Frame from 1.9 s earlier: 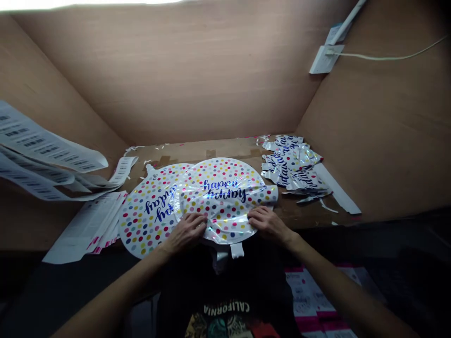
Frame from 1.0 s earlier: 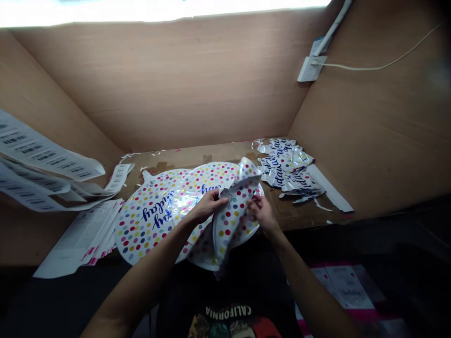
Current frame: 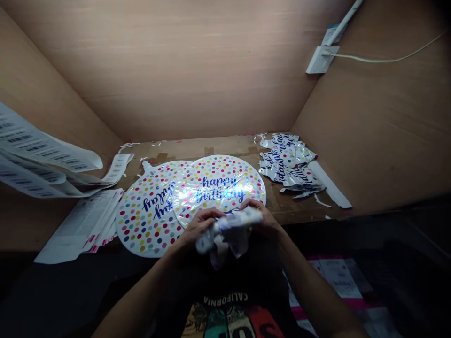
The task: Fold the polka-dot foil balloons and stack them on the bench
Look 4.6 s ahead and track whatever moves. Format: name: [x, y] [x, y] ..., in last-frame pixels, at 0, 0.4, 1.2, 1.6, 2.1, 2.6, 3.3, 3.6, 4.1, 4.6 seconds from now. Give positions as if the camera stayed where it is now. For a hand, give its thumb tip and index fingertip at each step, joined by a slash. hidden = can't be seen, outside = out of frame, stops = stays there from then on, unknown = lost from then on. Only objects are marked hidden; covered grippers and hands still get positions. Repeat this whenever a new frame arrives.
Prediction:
polka-dot birthday foil balloon: [230, 225] [236, 211] [301, 183] stops
polka-dot birthday foil balloon: [220, 191] [220, 191] [221, 189] [221, 186] [222, 175] [220, 175] [236, 198] [236, 207] [228, 207] [229, 202]
left hand: [221, 218]/[224, 219] [225, 222]/[231, 201] [221, 221]/[215, 227] [215, 183]/[212, 190] [207, 179]/[203, 174] [204, 183]/[198, 173] [210, 184]/[201, 180] [221, 198]/[217, 196] [203, 223]/[207, 226] [209, 201]/[206, 197]
right hand: [242, 214]/[241, 211] [247, 190]/[245, 194] [284, 176]/[290, 170] [240, 193]/[244, 197] [239, 166]/[245, 168] [253, 173]/[256, 175] [277, 194]/[284, 195] [271, 197]/[278, 189] [259, 215]/[254, 217] [252, 201]/[256, 204]

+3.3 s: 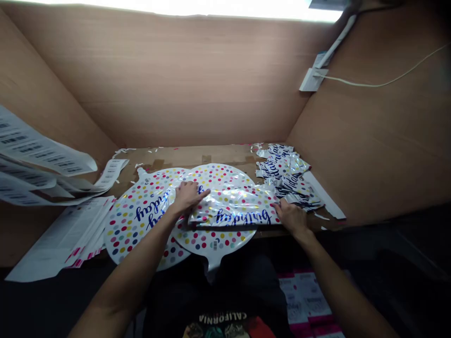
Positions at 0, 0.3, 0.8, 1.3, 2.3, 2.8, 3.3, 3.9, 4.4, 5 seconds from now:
polka-dot birthday foil balloon: [234, 207] [234, 217] [226, 217] [227, 211] [235, 240] [228, 227] [241, 215] [296, 194] [306, 196] [306, 196]
polka-dot birthday foil balloon: [214, 237] [214, 237] [214, 237] [214, 237] [214, 237] [214, 237] [214, 237] [214, 237] [218, 203] [218, 184]
left hand: [207, 192]/[199, 188] [219, 207]/[215, 206] [200, 234]/[204, 237] [207, 210]/[203, 206] [226, 226]/[225, 227] [220, 228]/[221, 225] [229, 233]/[223, 206] [214, 248]/[217, 239] [220, 226]/[215, 233] [206, 185]/[203, 182]
right hand: [275, 204]/[281, 205] [268, 207]/[275, 199] [257, 226]/[252, 228] [250, 211]/[254, 214] [240, 211]/[238, 211] [238, 221]/[236, 220] [252, 199]/[249, 199] [281, 188]/[286, 180] [260, 202]/[265, 187] unknown

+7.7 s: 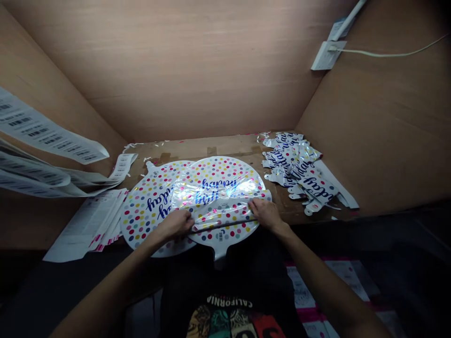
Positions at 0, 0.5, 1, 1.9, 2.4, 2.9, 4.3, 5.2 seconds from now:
polka-dot birthday foil balloon: [224, 210] [233, 208] [249, 233] [234, 222] [319, 179] [306, 180] hidden hidden
left hand: [195, 218]/[191, 223] [230, 205]/[228, 203] [222, 209]/[221, 209] [221, 217]/[223, 217] [229, 223]/[233, 210] [225, 241]/[233, 224] [216, 174]/[212, 180] [202, 180]/[195, 170]
right hand: [250, 204]/[254, 208] [256, 200]/[259, 195] unknown

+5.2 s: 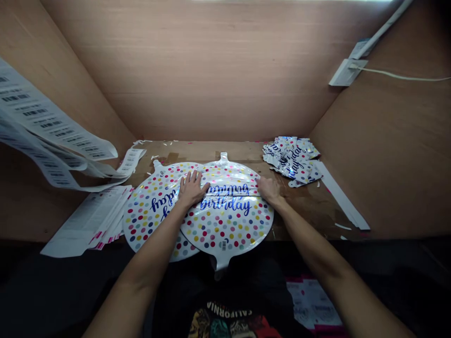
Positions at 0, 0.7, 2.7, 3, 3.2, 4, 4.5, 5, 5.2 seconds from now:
polka-dot birthday foil balloon: [227, 182] [242, 206] [249, 237] [241, 227] [244, 225] [250, 230] [254, 216] [313, 180] [312, 184]
polka-dot birthday foil balloon: [226, 215] [226, 215] [226, 215] [226, 215] [226, 215] [226, 215] [226, 215] [226, 215] [245, 203]
left hand: [210, 183]/[202, 173] [228, 196]/[225, 193] [236, 210]/[236, 213] [242, 228]/[241, 224] [236, 225]/[239, 222] [245, 211]/[235, 225] [248, 228]/[254, 220] [223, 243]/[220, 239] [224, 237]/[219, 239]
right hand: [260, 179]/[263, 181] [274, 198]/[284, 186] [257, 209]/[255, 210] unknown

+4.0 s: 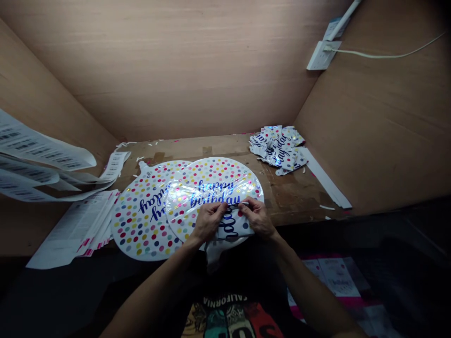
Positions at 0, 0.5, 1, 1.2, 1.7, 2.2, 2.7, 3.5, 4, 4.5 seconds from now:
polka-dot birthday foil balloon: [233, 222] [239, 207] [297, 166] [296, 170] [298, 177] stops
polka-dot birthday foil balloon: [214, 192] [214, 192] [214, 192] [215, 197] [212, 197] [218, 179] [226, 189] [241, 190] [223, 208] [232, 206]
left hand: [228, 203]/[220, 219] [234, 219]/[239, 211] [212, 237]/[209, 233] [213, 230]/[209, 233] [207, 194]/[205, 199] [206, 184]/[201, 176] [206, 179]/[198, 176] [216, 201]/[216, 204] [199, 212]/[197, 216] [230, 200]/[227, 202]
right hand: [239, 205]/[240, 210] [253, 189]/[252, 194] [288, 163]/[293, 158] [279, 166]/[287, 158] [235, 200]/[235, 206] [239, 171]/[247, 173] [268, 181]/[274, 183] [262, 188]/[260, 170] [254, 206]/[254, 209] [260, 198]/[264, 195]

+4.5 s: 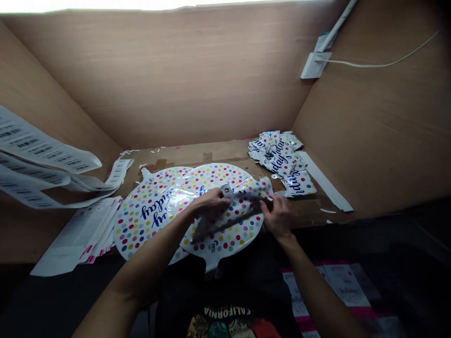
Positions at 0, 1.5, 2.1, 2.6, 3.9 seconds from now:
polka-dot birthday foil balloon: [233, 209] [233, 220] [301, 186] stops
polka-dot birthday foil balloon: [217, 182] [217, 182] [217, 182] [219, 203] [233, 209]
left hand: [231, 204]/[227, 206] [230, 236]/[229, 212] [215, 240]/[213, 238] [215, 205]/[208, 212] [221, 204]/[216, 198]
right hand: [260, 201]/[264, 199] [241, 210]/[238, 208] [290, 180]/[295, 173] [237, 218]/[231, 212] [271, 206]/[278, 204]

